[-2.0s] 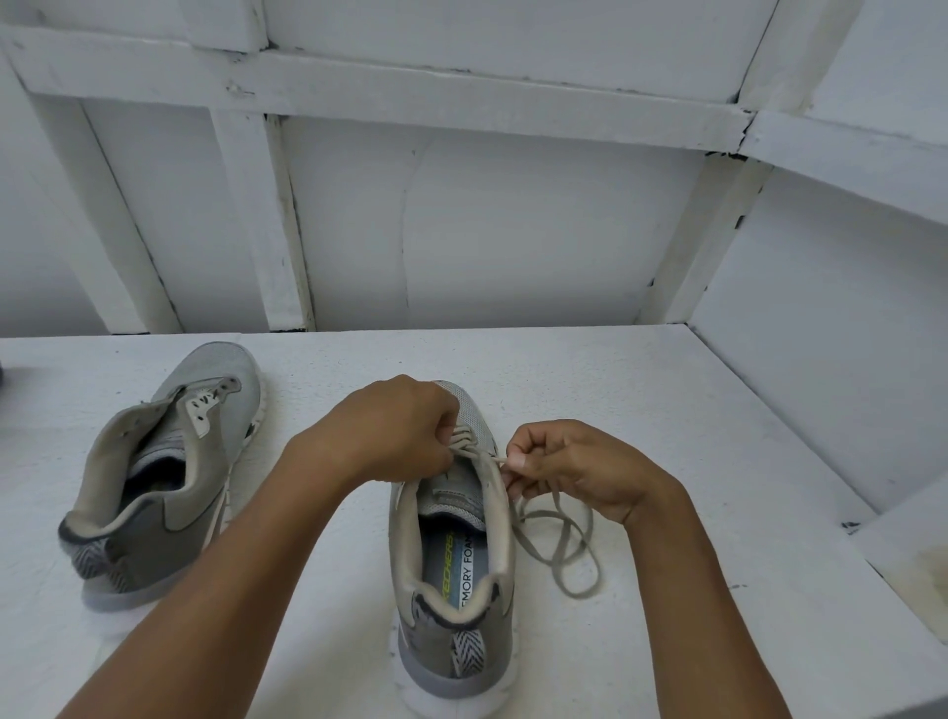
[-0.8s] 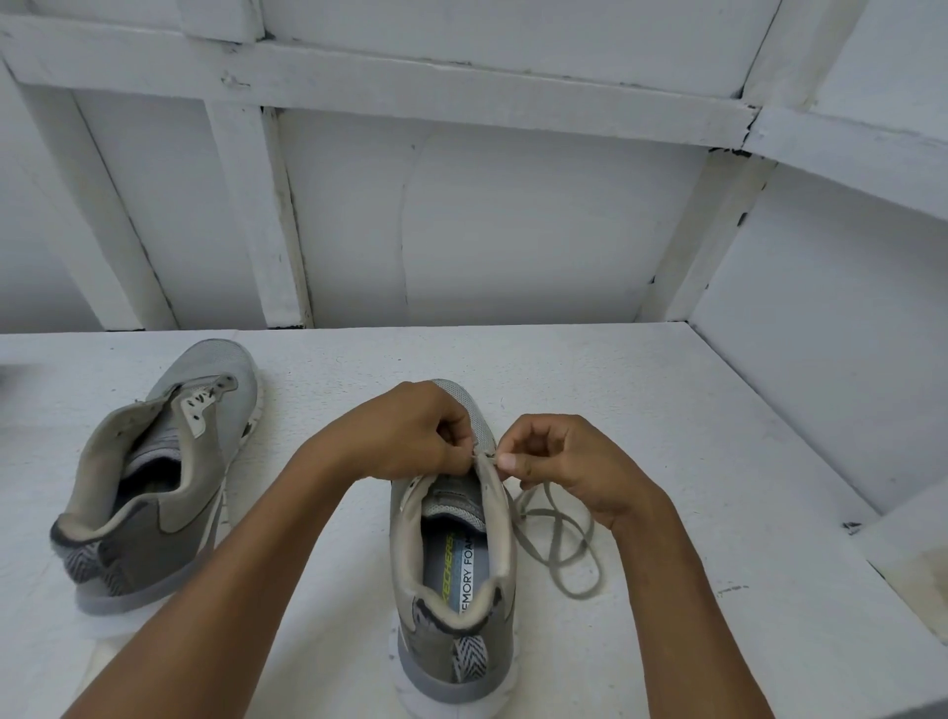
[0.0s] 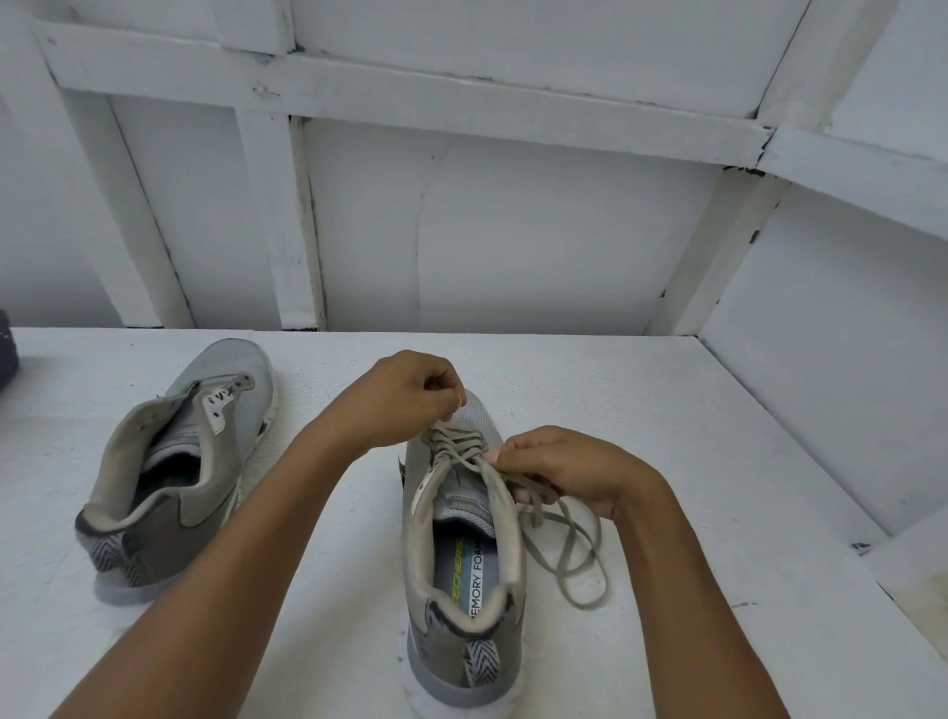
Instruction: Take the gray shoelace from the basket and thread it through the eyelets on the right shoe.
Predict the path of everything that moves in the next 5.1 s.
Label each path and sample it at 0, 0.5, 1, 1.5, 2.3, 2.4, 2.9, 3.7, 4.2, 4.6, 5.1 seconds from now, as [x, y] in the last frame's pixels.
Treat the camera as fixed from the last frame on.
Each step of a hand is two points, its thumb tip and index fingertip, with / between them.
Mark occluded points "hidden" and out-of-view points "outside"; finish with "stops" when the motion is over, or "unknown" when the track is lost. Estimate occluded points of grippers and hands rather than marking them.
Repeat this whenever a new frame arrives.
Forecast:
gray shoelace: [511, 479] [522, 471] [521, 468] [514, 459] [486, 447] [486, 449] [453, 452] [440, 444] [432, 443] [434, 446] [448, 447]
left hand: [453, 394]/[465, 403] [519, 402]/[522, 429] [495, 389]/[475, 403] [541, 370]/[536, 393] [469, 398]/[431, 423] [474, 430]/[423, 450] [418, 452]/[407, 471] [429, 446]/[409, 472] [411, 453]/[421, 459] [410, 444]/[415, 458] [374, 390]/[370, 394]
right hand: [478, 457]/[501, 482] [536, 362]/[550, 395] [577, 332]/[596, 371] [539, 357]/[556, 401] [512, 361]/[537, 384] [493, 383]/[503, 400] [469, 446]/[464, 446] [445, 458]/[459, 459] [434, 459]/[436, 467] [438, 460]/[438, 440] [484, 442]/[503, 426]

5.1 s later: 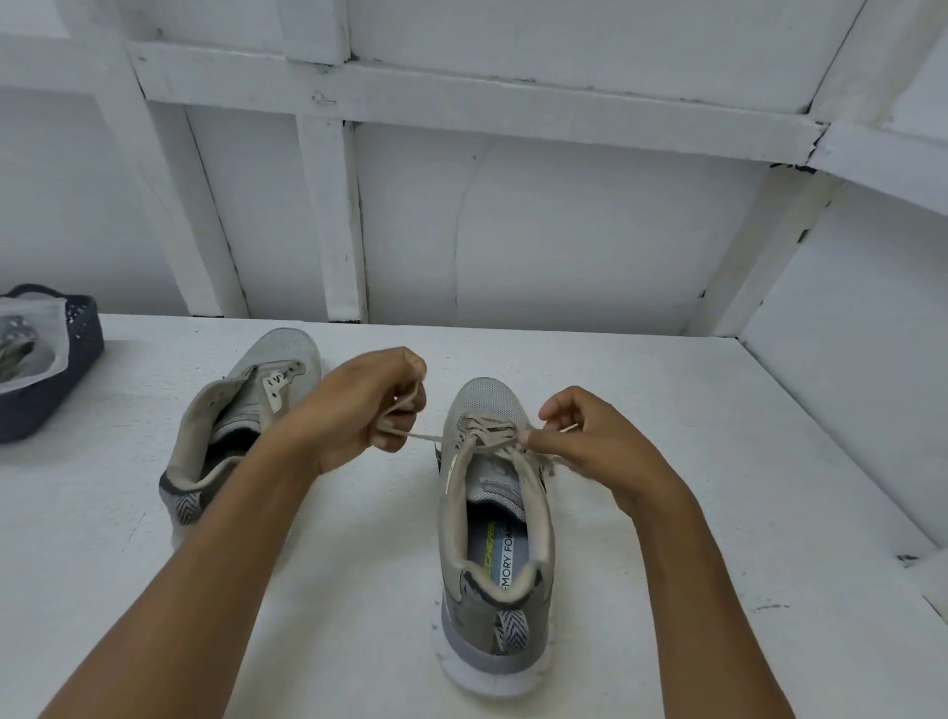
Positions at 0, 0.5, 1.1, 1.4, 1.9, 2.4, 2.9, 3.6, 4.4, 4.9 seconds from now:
left hand: [416, 378]/[413, 381] [462, 423]/[440, 449] [439, 402]/[421, 426] [420, 394]/[415, 410] [434, 426]/[439, 416] [448, 444]/[457, 445] [456, 450]/[462, 446] [471, 431]/[452, 454] [472, 438]/[471, 439] [470, 442]/[471, 447]
right hand: [518, 432]/[536, 417] [536, 447]/[553, 487] [587, 400]/[589, 423] [567, 414]/[594, 448] [540, 412]/[553, 428] [474, 456]/[476, 446] [479, 442]/[476, 453] [488, 447]/[486, 454] [487, 448]/[485, 451] [488, 446]/[488, 462]

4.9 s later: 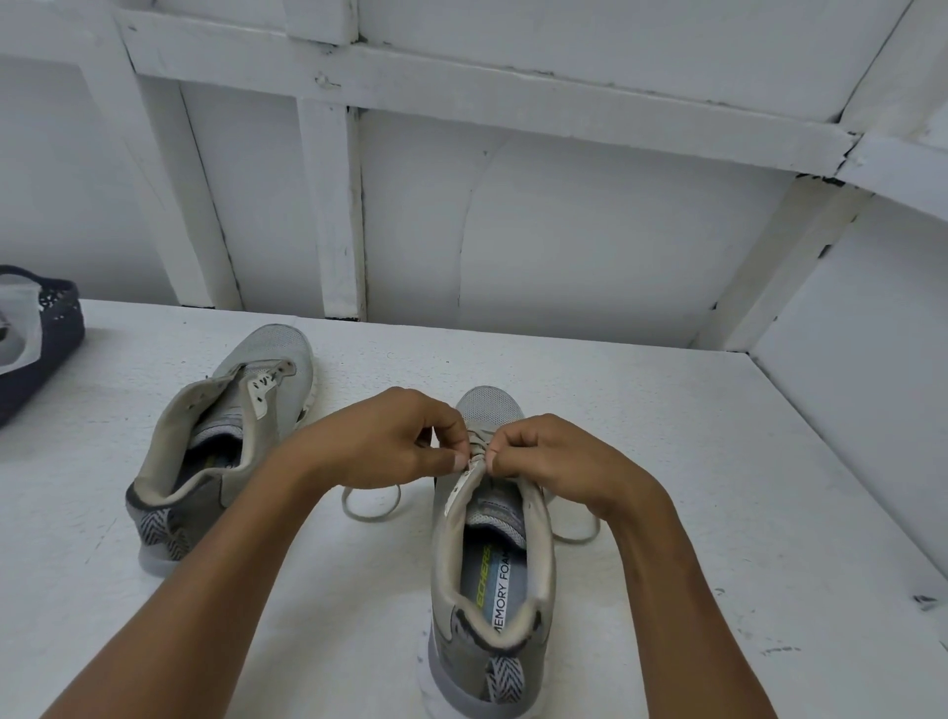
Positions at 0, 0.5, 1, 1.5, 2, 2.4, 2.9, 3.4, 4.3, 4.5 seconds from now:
gray shoelace: [478, 445] [485, 446] [480, 447] [485, 448] [485, 444] [496, 446] [516, 470] [515, 474] [504, 458] [511, 458]
left hand: [468, 460]/[469, 464] [469, 456]/[455, 471] [442, 461]/[419, 468] [395, 423]/[404, 435] [396, 434]/[406, 413] [414, 422]/[416, 427] [518, 463]/[523, 462] [533, 475]/[529, 477] [472, 380]/[483, 385] [497, 402]/[498, 406]
right hand: [488, 465]/[486, 481] [502, 460]/[524, 464] [493, 465]/[508, 457] [515, 462]/[535, 455] [519, 472]/[537, 487] [542, 478]/[546, 496] [548, 480]/[544, 495] [546, 474]/[541, 491] [559, 497]/[588, 527] [590, 451]/[579, 475]

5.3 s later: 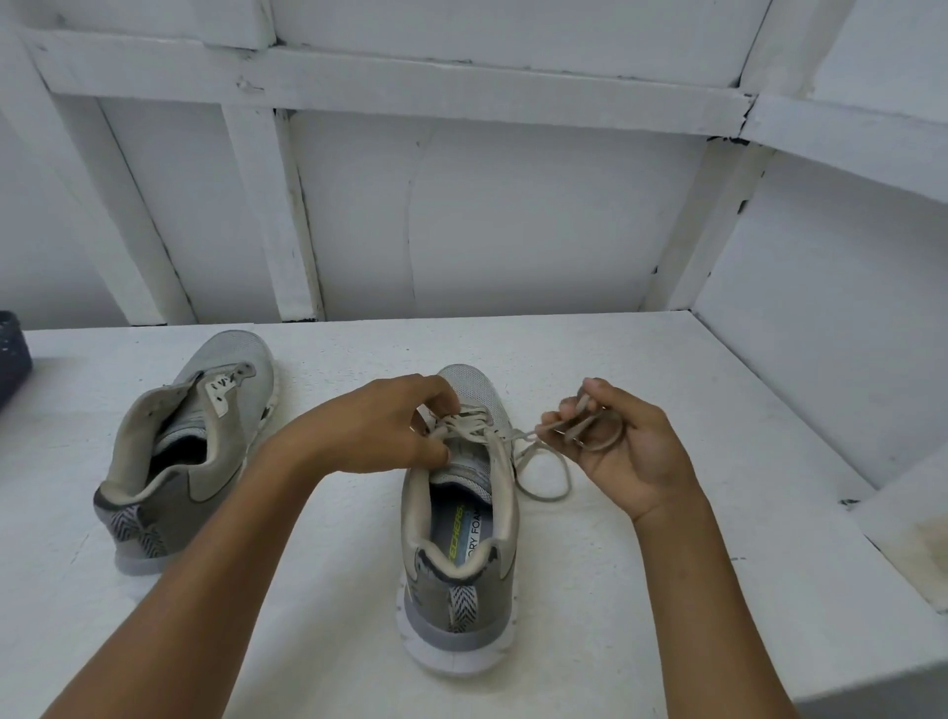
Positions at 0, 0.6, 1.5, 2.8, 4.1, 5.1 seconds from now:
gray shoelace: [518, 437] [495, 438] [524, 472] [537, 480] [528, 456] [513, 430]
gray sneaker: [459, 516] [459, 514] [460, 516] [465, 514] [476, 510] [474, 503]
left hand: [449, 452]/[464, 410] [464, 430]/[475, 429] [455, 439]/[480, 439] [473, 439]/[478, 436] [468, 434]/[473, 425] [512, 361]/[514, 388]
right hand: [581, 383]/[590, 408] [501, 452]/[504, 462] [508, 463]/[504, 457] [499, 441]/[498, 449] [533, 447]/[533, 446] [529, 322]/[551, 364]

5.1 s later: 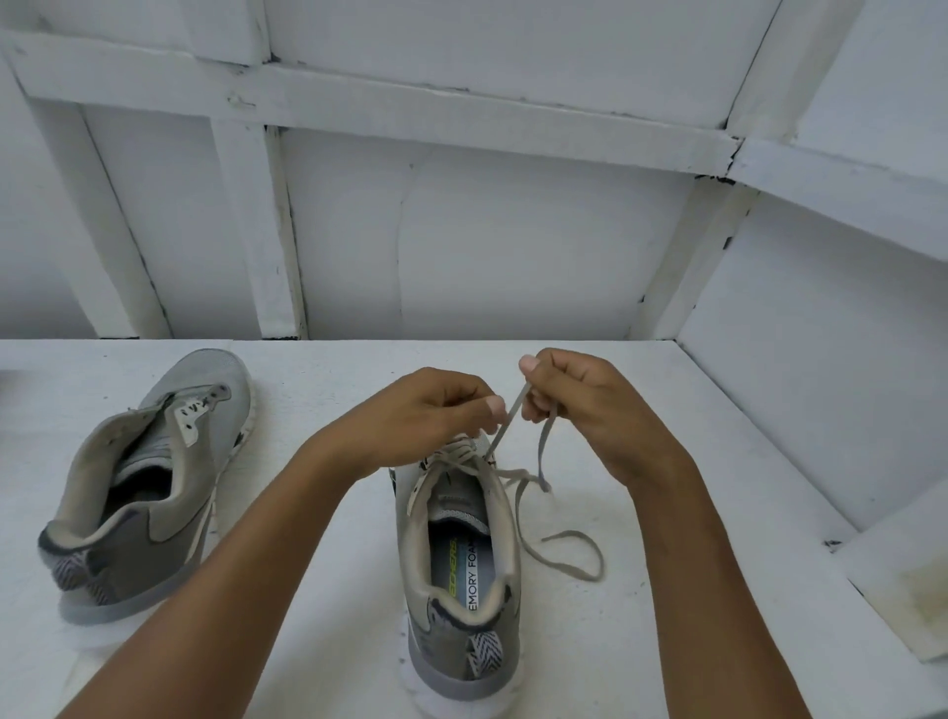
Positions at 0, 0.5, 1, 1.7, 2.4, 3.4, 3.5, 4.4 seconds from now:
gray shoelace: [501, 468] [482, 452] [476, 451] [464, 451] [451, 456] [426, 457] stops
left hand: [501, 396]/[503, 424] [457, 397]/[431, 415] [491, 371]/[493, 381] [449, 394]/[425, 412] [412, 463]/[404, 493] [406, 458]/[402, 492] [406, 457]/[399, 492] [421, 450]/[407, 490]
right hand: [521, 357]/[542, 402] [559, 318]/[577, 367] [491, 353]/[509, 396] [504, 367]/[531, 392] [472, 441]/[462, 447] [453, 461]/[453, 474] [450, 458]/[457, 468] [423, 467]/[438, 483]

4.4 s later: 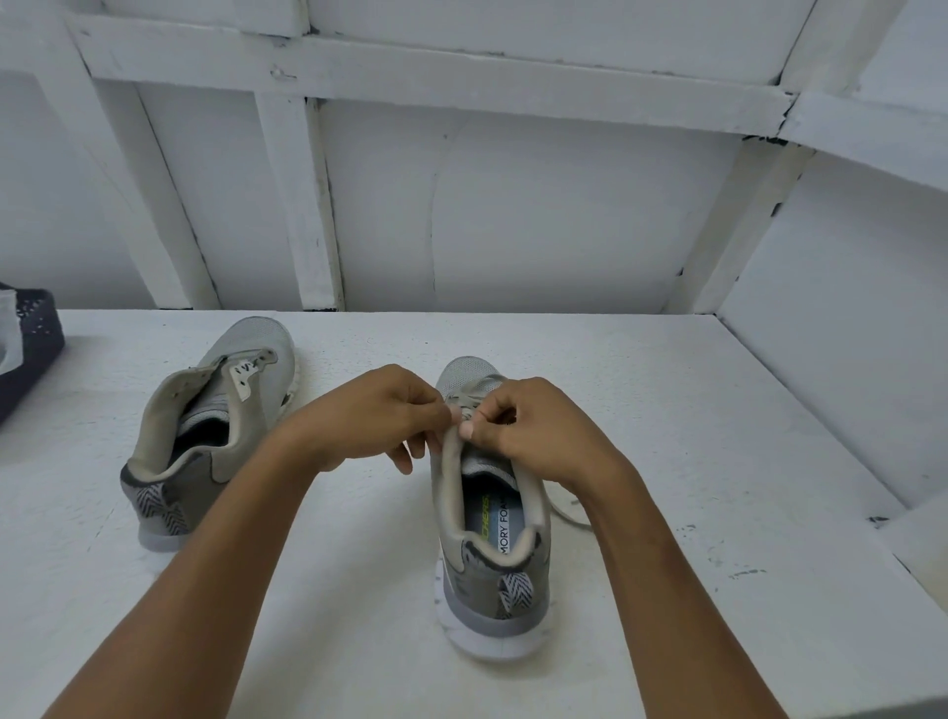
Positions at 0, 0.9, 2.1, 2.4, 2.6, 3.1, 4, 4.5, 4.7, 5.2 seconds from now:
gray shoelace: [464, 411] [477, 416] [459, 407] [458, 407] [456, 408] [454, 409] [482, 393] [491, 389] [484, 383] [467, 383]
gray sneaker: [490, 501] [489, 501] [490, 504] [490, 505] [490, 505] [490, 505] [480, 478] [473, 464] stops
left hand: [455, 410]/[442, 446] [438, 440]/[424, 452] [445, 431]/[448, 432] [439, 431]/[431, 433] [436, 436]/[428, 437] [434, 443]/[415, 440] [358, 409]/[364, 402] [406, 364]/[436, 360] [446, 349]/[444, 353] [468, 340]/[462, 360]
right hand: [458, 426]/[472, 441] [498, 439]/[524, 426] [462, 435]/[471, 433] [464, 429]/[466, 434] [463, 428]/[467, 432] [469, 425]/[472, 413] [527, 413]/[534, 415] [502, 417]/[526, 419] [515, 420]/[527, 420] [493, 407]/[510, 419]

